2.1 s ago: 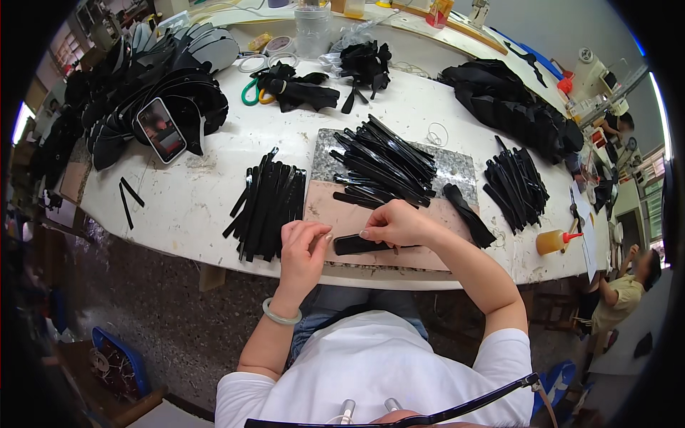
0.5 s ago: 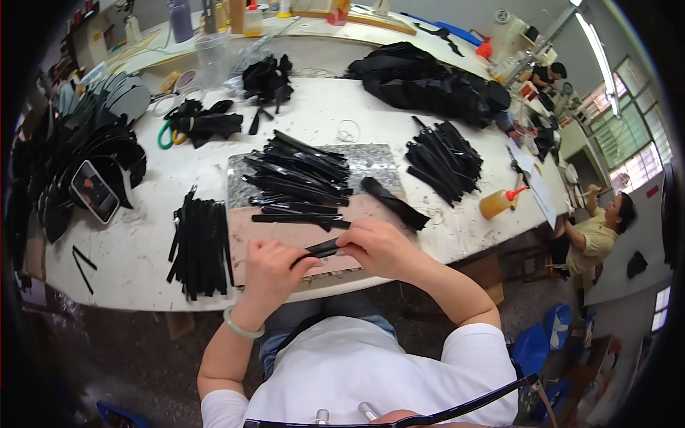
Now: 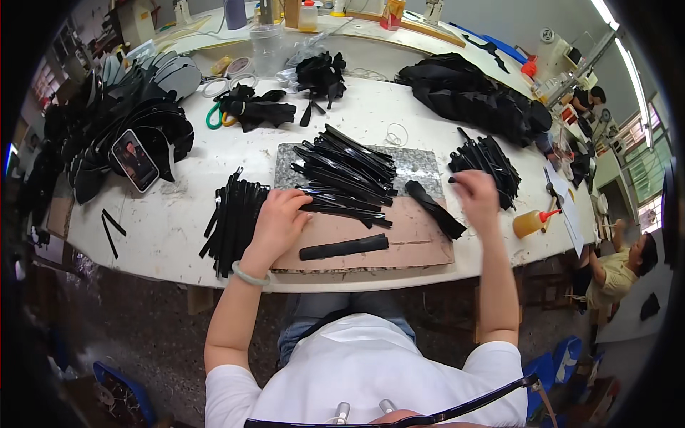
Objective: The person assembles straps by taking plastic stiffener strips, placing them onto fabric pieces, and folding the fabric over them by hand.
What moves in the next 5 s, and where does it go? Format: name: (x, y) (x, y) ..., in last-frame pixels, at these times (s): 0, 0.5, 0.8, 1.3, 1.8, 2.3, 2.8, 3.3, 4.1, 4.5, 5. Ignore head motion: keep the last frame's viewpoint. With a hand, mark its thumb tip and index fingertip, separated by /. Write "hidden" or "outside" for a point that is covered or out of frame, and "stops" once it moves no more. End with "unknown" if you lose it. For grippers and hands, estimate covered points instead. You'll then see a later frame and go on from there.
matte black fabric piece: (344, 247) (344, 247) (344, 247) (344, 247) (344, 247) (337, 249) (354, 246) (369, 242) (327, 249) stops
glossy black strip: hidden (323, 209) (339, 205) (366, 234) (337, 249) (341, 244) (354, 241) (372, 250) (461, 187) hidden hidden
glossy black strip: hidden hidden hidden (328, 212) (328, 212) (328, 212) (328, 212) (328, 212) (331, 209) (320, 232) (337, 248)
left hand: (305, 215)/(305, 202) (313, 210)/(313, 206) (313, 193)/(320, 193) (316, 216)/(317, 204) (303, 234)/(304, 223) (308, 252)/(307, 240) (314, 264)/(332, 255) (350, 259)/(351, 250) (288, 220)/(293, 208) (290, 222)/(294, 216) (298, 243)/(298, 237)
right hand: (451, 190)/(455, 180) (323, 219)/(322, 211) (341, 216)/(342, 210) (373, 232)/(370, 227) (332, 251)/(337, 250) (368, 245)/(372, 243) (380, 243)/(387, 243) (390, 255)/(395, 247) (396, 208)/(395, 198) (322, 238)/(325, 230) (323, 247)/(332, 250)

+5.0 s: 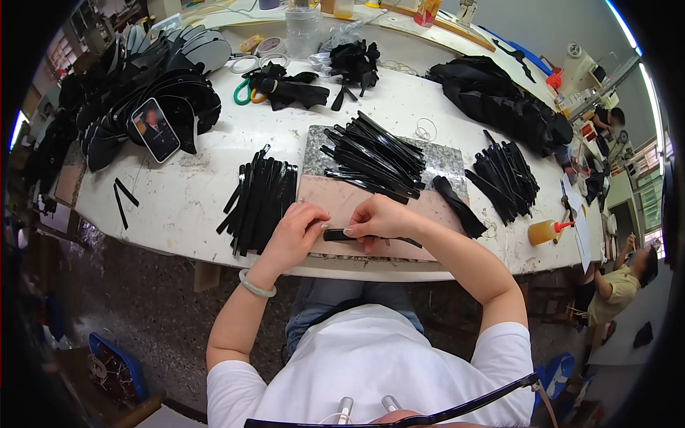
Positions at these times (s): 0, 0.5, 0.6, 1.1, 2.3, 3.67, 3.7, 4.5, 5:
matte black fabric piece: (340, 236) (379, 235) (382, 235) (382, 235) hidden hidden hidden hidden hidden
matte black fabric piece: hidden hidden hidden hidden hidden (510, 246) (497, 245) (404, 243) (398, 245)
glossy black strip: (369, 234) (381, 230) (384, 230) (386, 231) hidden hidden hidden hidden hidden
left hand: (323, 226)/(324, 220) (334, 241)/(349, 236) (335, 243)/(355, 237) (350, 244)/(359, 233) (376, 232)/(375, 215) (469, 229)/(463, 200) (468, 232)/(461, 205) (352, 251)/(356, 238) (342, 242)/(344, 228)
right hand: (348, 233)/(356, 236) (399, 232)/(402, 232) (401, 233)/(403, 232) (400, 235)/(416, 233) (447, 205)/(454, 190) (518, 219)/(518, 208) (496, 223)/(496, 212) (400, 255)/(400, 242) (363, 182)/(364, 174)

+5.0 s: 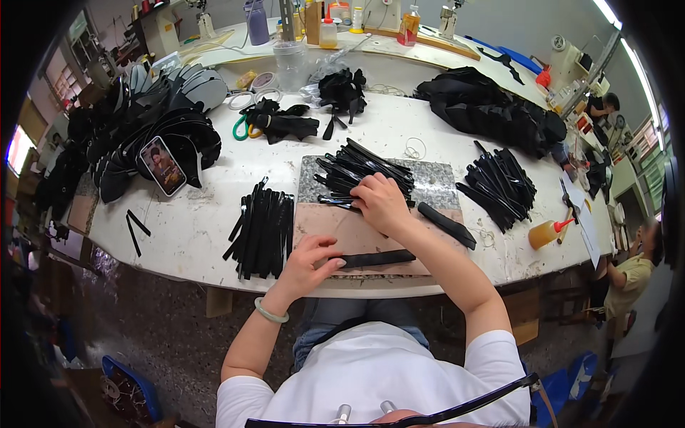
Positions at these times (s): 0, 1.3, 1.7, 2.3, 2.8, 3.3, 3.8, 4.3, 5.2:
matte black fabric piece: (370, 259) (346, 270) (346, 270) (346, 270) (346, 270) (346, 270) (346, 270) (347, 259) (387, 254)
glossy black strip: hidden (351, 180) (387, 190) (399, 235) (373, 237) (377, 246) (353, 259) (355, 258) (383, 255)
left hand: (337, 263)/(338, 250) (341, 175)/(345, 173) (356, 199)/(356, 193) (374, 232)/(377, 220) (344, 239)/(345, 220) (327, 251)/(329, 245) (324, 257)/(328, 250) (335, 261)/(338, 254) (349, 269)/(365, 257)
right hand: (355, 205)/(355, 198) (349, 194)/(352, 188) (424, 183)/(429, 176) (388, 224)/(381, 222) (374, 240)/(373, 232) (378, 248)/(381, 246) (359, 261)/(365, 263) (362, 260)/(367, 261) (398, 254)/(400, 257)

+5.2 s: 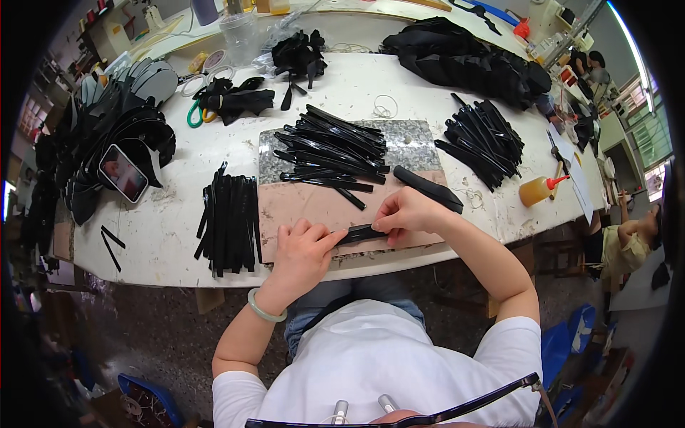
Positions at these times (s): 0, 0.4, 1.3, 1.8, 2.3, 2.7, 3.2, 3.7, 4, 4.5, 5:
matte black fabric piece: (361, 235) (372, 233) (368, 232) (340, 240) (340, 240) (340, 240) (340, 240) (340, 240) (331, 244) hidden hidden
glossy black strip: (362, 229) (368, 228) (363, 223) (455, 151) hidden hidden hidden hidden hidden hidden hidden
glossy black strip: hidden hidden hidden hidden (322, 125) (335, 129) (351, 233) (352, 235) (351, 236) (330, 231) (336, 241)
left hand: (326, 249)/(342, 235) (357, 236)/(359, 224) (340, 236)/(334, 231) (297, 172)/(294, 159) (306, 142)/(289, 118) (300, 133)/(298, 117) (296, 222)/(299, 216) (310, 232)/(311, 223) (315, 237)/(319, 225) (329, 239)/(330, 224) (329, 253)/(328, 239)
right hand: (379, 227)/(381, 229) (379, 230)/(391, 228) (384, 227)/(386, 219) (458, 150)/(464, 139) (325, 134)/(328, 131) (358, 147)/(355, 144) (347, 233)/(351, 229) (341, 234)/(347, 232) (341, 233)/(347, 234) (341, 236)/(346, 232) (350, 248)/(352, 239)

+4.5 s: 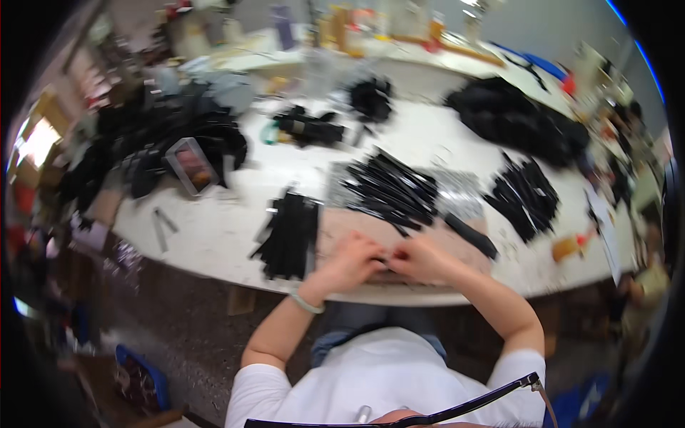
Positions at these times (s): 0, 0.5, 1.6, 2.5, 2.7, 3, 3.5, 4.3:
matte black fabric piece: hidden hidden (385, 267) (385, 267) (385, 267) (400, 266) stops
glossy black strip: (383, 260) (390, 267) (384, 281) (397, 283) (422, 246) (523, 213) hidden hidden
left hand: (380, 266)/(384, 254) (381, 276)/(382, 264) (378, 295)/(387, 282) (391, 296)/(399, 287) (379, 274)/(384, 266) (374, 270)/(374, 252) (367, 226)/(367, 212) (375, 166)/(373, 146)
right hand: (392, 265)/(396, 263) (401, 273)/(403, 266) (396, 285)/(397, 277) (411, 287)/(411, 279) (466, 236)/(466, 232) (544, 214)/(546, 212) (390, 181)/(397, 175) (391, 173)/(399, 170)

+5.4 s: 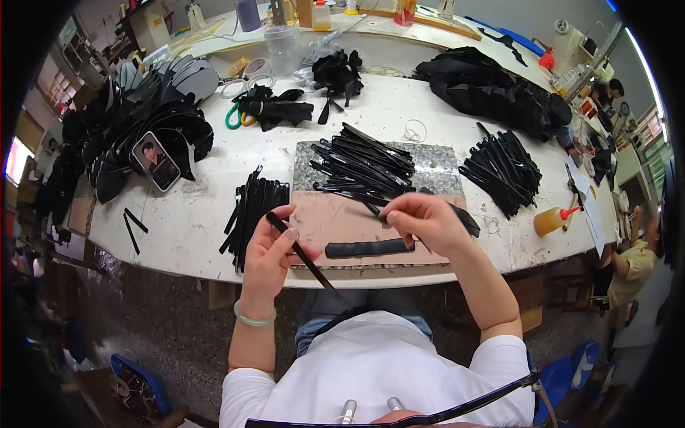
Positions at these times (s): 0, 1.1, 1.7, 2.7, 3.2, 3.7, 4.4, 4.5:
glossy black strip: (383, 219) (379, 245) (379, 242) (363, 244) hidden hidden hidden hidden
glossy black strip: (303, 257) hidden hidden hidden (324, 255) (359, 247) (366, 242) (374, 239)
left hand: (294, 229)/(293, 206) (337, 249)/(342, 238) (345, 260)/(364, 250) (343, 261)/(342, 248) (322, 234)/(336, 221) (322, 249)/(321, 239) (334, 255)/(340, 247) (337, 259)/(351, 251)
right hand: (389, 219)/(384, 216) (386, 248)/(390, 249) (395, 247)/(405, 246) (376, 254)/(378, 252) (458, 186)/(462, 168) (364, 249)/(368, 245) (380, 242)/(383, 240) (396, 236)/(399, 235)

